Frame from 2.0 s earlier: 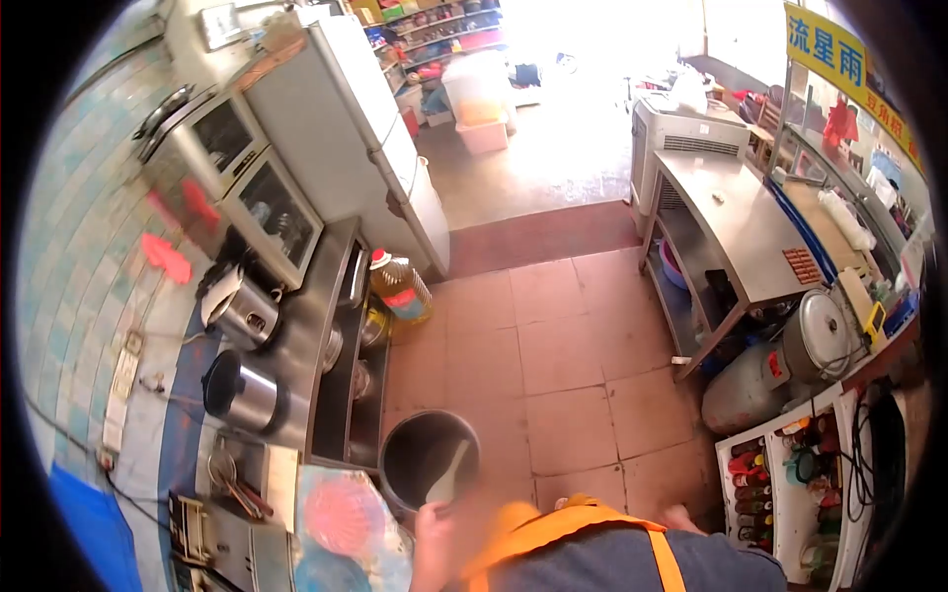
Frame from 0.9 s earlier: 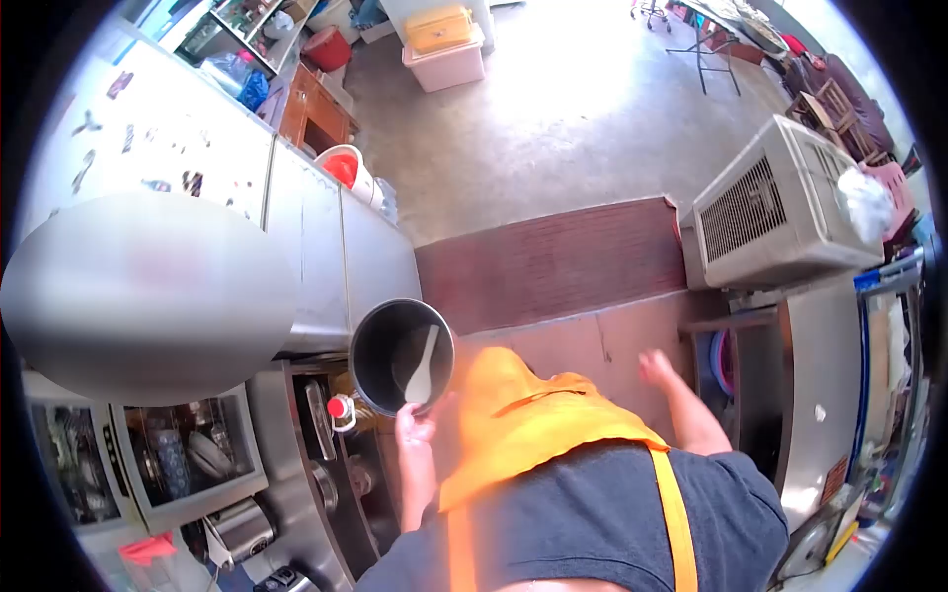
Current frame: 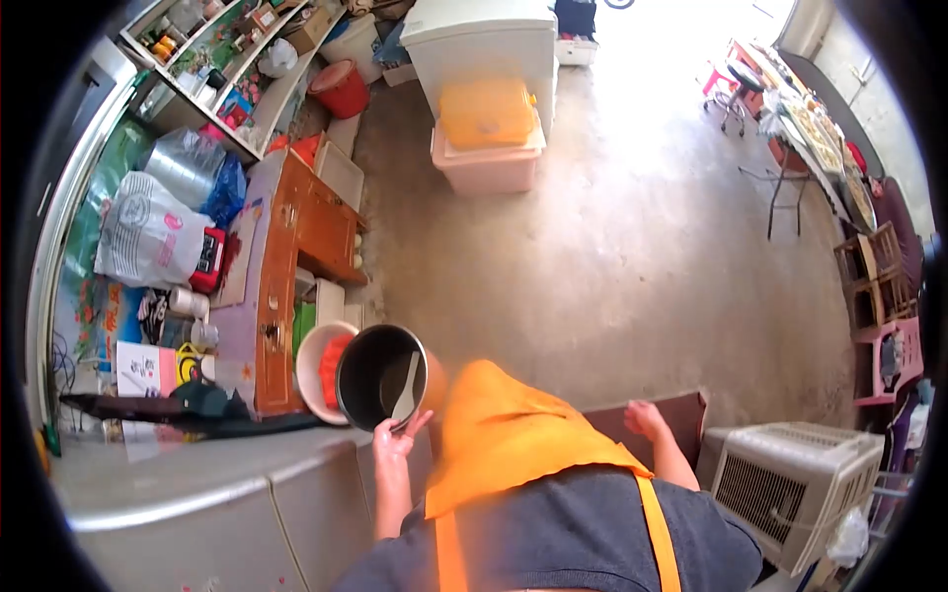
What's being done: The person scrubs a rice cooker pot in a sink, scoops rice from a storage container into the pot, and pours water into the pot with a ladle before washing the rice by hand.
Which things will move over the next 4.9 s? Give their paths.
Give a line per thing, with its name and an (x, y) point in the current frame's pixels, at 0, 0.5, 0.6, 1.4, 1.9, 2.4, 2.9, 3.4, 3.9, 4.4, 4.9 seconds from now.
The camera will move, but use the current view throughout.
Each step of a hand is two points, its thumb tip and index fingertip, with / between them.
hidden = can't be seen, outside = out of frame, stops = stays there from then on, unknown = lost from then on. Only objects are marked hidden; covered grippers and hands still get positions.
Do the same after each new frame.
dark rice cooker pot: (385, 379) (360, 251) (360, 235) (386, 176) (366, 184) (367, 176) (371, 180) (379, 167) (392, 159) (408, 147) (413, 146)
white rice paddle: (406, 392) (375, 258) (374, 242) (403, 175) (377, 183) (379, 175) (382, 180) (389, 168) (401, 159) (416, 147) (418, 146)
orange plastic container lid: (484, 108) (484, 108) (484, 108) (481, 105) (471, 95) (461, 81) (482, 101) (449, 17) (496, 19) stops
left hand: (397, 419)/(410, 407) (369, 273)/(384, 273) (367, 255)/(382, 257) (398, 170)/(414, 185) (376, 180)/(386, 191) (374, 174)/(381, 184) (378, 179)/(389, 190) (386, 168)/(393, 178) (398, 158)/(406, 169) (413, 145)/(422, 157) (416, 144)/(422, 155)
right hand: (631, 407)/(630, 406) (566, 217)/(572, 223) (560, 195)/(565, 202) (435, 100)/(437, 96) (433, 102)/(434, 100) (456, 85)/(459, 75) (509, 82)/(519, 91) (486, 5)/(488, 10) (532, 46)/(539, 41) (493, 122)/(496, 125) (499, 101)/(502, 102)

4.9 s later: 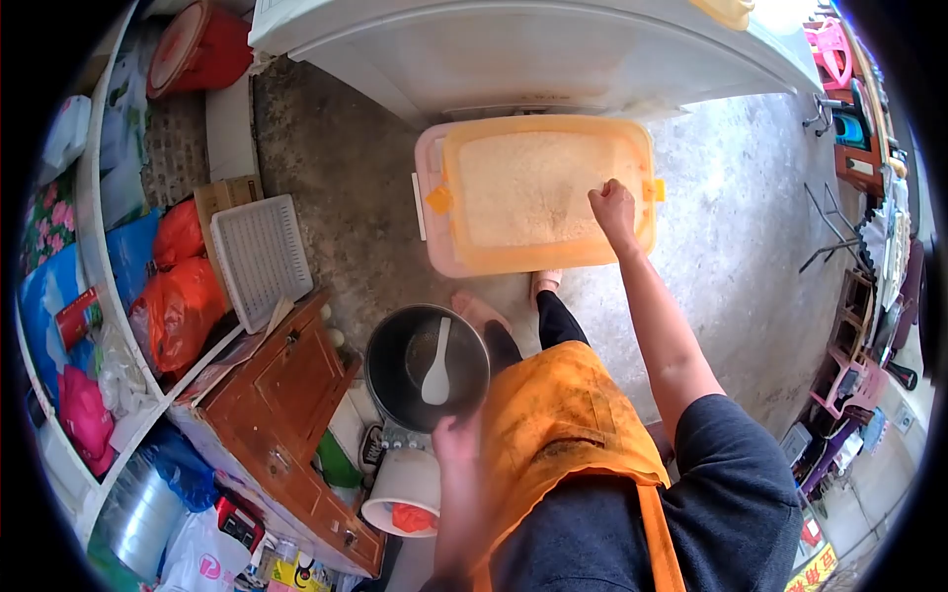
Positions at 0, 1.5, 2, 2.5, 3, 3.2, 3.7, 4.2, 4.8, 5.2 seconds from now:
dark rice cooker pot: (428, 369) (473, 345) (479, 351) (471, 354) (483, 353) (479, 357) (475, 357) (480, 355) (478, 358) (484, 353)
white rice paddle: (438, 366) (448, 336) (457, 337) (449, 338) (461, 327) (450, 342) (445, 341) (450, 334) (444, 340) (451, 335)
clear plastic measuring cup: (584, 207) (541, 302) (584, 219) (568, 202) (573, 280) (585, 188) (573, 203) (586, 214) (558, 197) (548, 319)
left hand: (454, 418)/(456, 392) (467, 420)/(457, 395) (471, 422)/(462, 396) (468, 424)/(459, 399) (472, 424)/(464, 399) (473, 427)/(462, 402) (472, 429)/(465, 405) (473, 425)/(464, 400) stops
right hand: (594, 194)/(598, 189) (555, 320)/(566, 270) (577, 244)/(606, 206) (573, 219)/(568, 205) (570, 290)/(598, 257) (578, 199)/(601, 179) (579, 221)/(577, 201) (573, 241)/(606, 205) (564, 210)/(562, 198) (559, 329)/(584, 297)

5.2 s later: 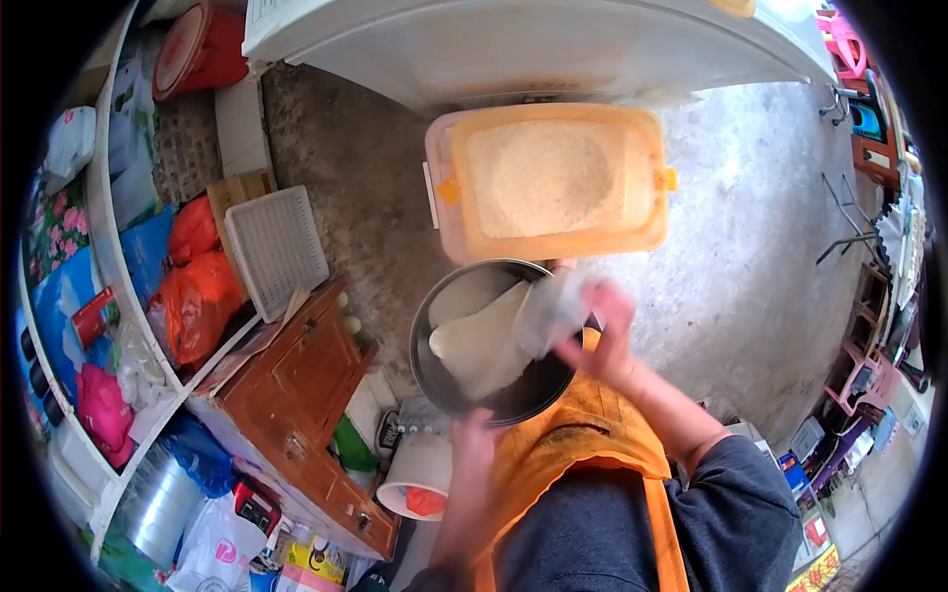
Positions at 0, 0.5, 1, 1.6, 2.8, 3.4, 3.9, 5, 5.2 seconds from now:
dark rice cooker pot: (493, 342) (486, 351) (486, 353) (482, 353) (438, 391) (415, 397) (414, 399) (480, 423) (485, 404)
orange plastic container lid: (733, 6) (733, 6) (733, 6) (733, 6) (733, 6) (620, 195) (563, 180) stops
clear plastic measuring cup: (551, 312) (527, 190) (562, 191) (572, 200) hidden hidden hidden hidden hidden
left hand: (487, 412)/(480, 388) (483, 419)/(472, 392) (483, 420)/(474, 393) (480, 423)/(474, 398) (459, 462)/(448, 432) (430, 459)/(431, 433) (428, 457)/(429, 436) (514, 477)/(541, 441) (526, 464)/(542, 426)
right hand: (564, 321)/(587, 290) (543, 195)/(550, 197) (575, 197)/(570, 196) (577, 226)/(580, 204) outside/(742, 8) (733, 249)/(711, 228) (657, 202)/(678, 205) (677, 179)/(666, 177) (674, 177)/(664, 175)

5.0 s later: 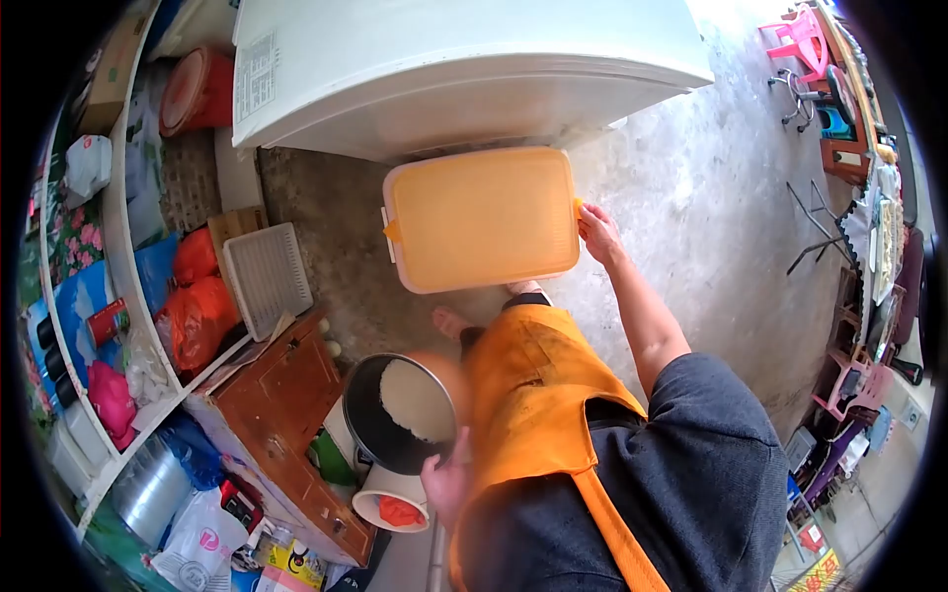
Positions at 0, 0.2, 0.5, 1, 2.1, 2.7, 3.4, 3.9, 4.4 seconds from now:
dark rice cooker pot: (404, 411) (404, 393) (402, 380) (406, 374) (485, 495) (667, 372) (793, 359) (707, 523) (655, 570)
left hand: (431, 457)/(457, 430) (434, 443)/(453, 415) (433, 433)/(443, 405) (441, 431)/(456, 400) (500, 478)/(501, 467) (664, 397)/(664, 384) (792, 358)/(786, 349) (712, 518)/(707, 515) (661, 567)/(657, 562)
right hand: (584, 206)/(577, 206) (583, 205)/(577, 204) (582, 204)/(583, 199) (545, 215)/(572, 206) (613, 382)/(610, 372) (744, 354)/(738, 356) (592, 503)/(588, 501) (541, 513)/(540, 511) (537, 561)/(533, 561)

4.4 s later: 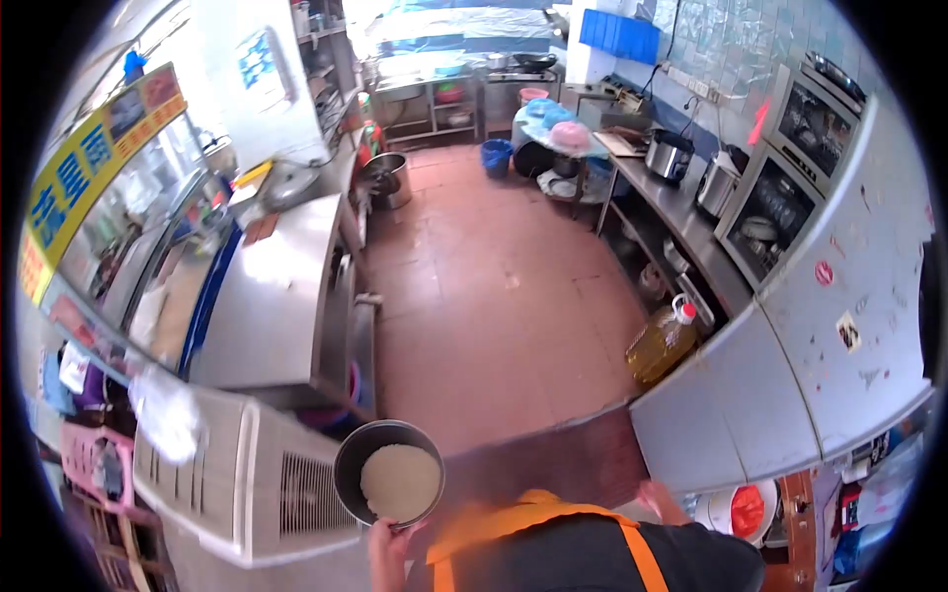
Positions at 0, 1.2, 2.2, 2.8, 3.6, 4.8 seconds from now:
dark rice cooker pot: (390, 474) (407, 145) (404, 103) (406, 112) (440, 120) (435, 138)
pale plastic water ladle: hidden hidden (428, 72) (428, 72) (405, 86) (382, 160)
left hand: (396, 518)/(401, 505) (409, 151)/(410, 154) (411, 102)/(409, 108) (417, 106)/(416, 113) (448, 110)/(447, 115) (441, 125)/(443, 131)
right hand: (635, 492)/(642, 493) (557, 222)/(557, 227) (495, 103)/(497, 105) (437, 80)/(436, 78) (409, 86)/(412, 86) (389, 154)/(385, 159)

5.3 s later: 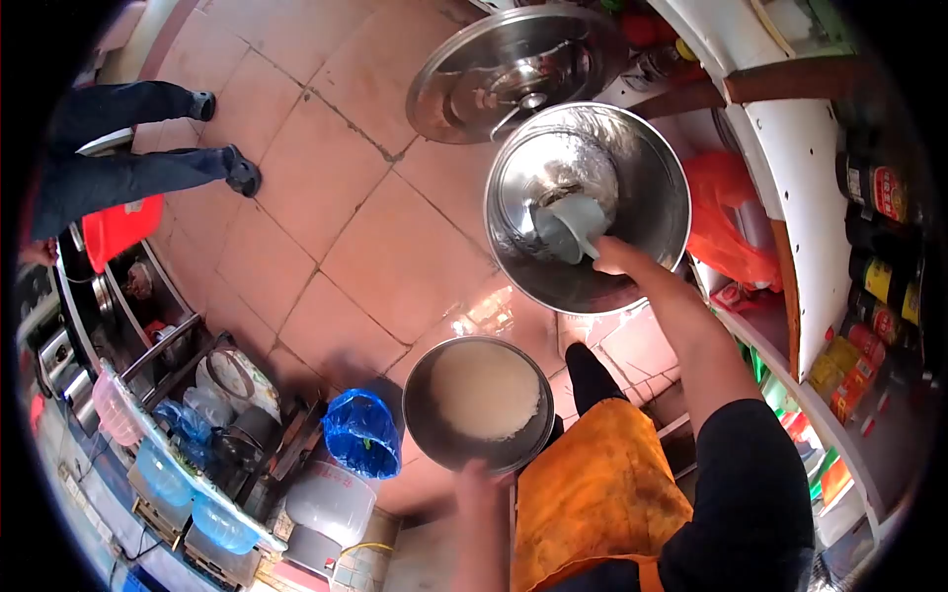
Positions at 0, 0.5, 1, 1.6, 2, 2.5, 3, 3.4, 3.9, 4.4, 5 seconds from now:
dark rice cooker pot: (478, 406) (473, 392) (515, 375) (510, 361) (524, 354) (529, 367) (527, 452) (548, 540) outside outside (725, 565)
pale plastic water ladle: (572, 226) (565, 225) (660, 314) (575, 365) (594, 183) (540, 220) (615, 274) (750, 544) outside outside outside
left hand: (488, 461)/(487, 448) (467, 464)/(454, 437) (490, 452)/(479, 420) (497, 425)/(488, 393) (504, 417)/(495, 395) (504, 431)/(494, 411) (485, 510)/(480, 488) (479, 570)/(484, 548) outside outside (740, 560)/(745, 546)
right hand: (599, 264)/(597, 259) (629, 308)/(611, 281) (686, 451)/(689, 436) (672, 423)/(653, 399) (635, 255)/(630, 224) (567, 263)/(564, 259) (663, 367)/(645, 338) outside/(699, 571) outside outside outside

